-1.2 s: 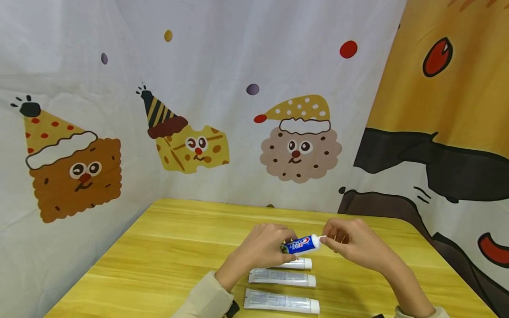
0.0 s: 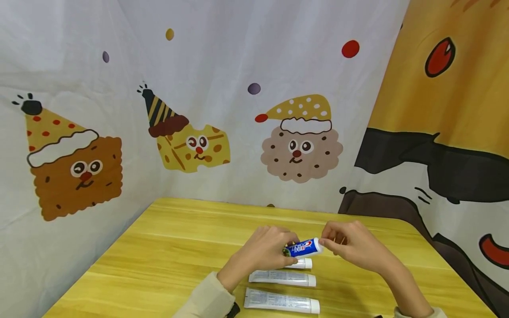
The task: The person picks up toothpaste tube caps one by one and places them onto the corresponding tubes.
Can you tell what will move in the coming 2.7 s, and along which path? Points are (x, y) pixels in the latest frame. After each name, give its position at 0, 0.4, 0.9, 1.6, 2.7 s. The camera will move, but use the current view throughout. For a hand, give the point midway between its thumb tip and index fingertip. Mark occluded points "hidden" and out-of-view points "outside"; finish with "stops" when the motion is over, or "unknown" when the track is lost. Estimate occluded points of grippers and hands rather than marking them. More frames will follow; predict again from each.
small blue toothpaste tube: (302, 248) (301, 247) (300, 242) (298, 240) (297, 235)
left hand: (300, 255) (300, 254) (297, 250) (297, 248) (294, 240)
right hand: (323, 245) (323, 245) (324, 242) (325, 240) (332, 229)

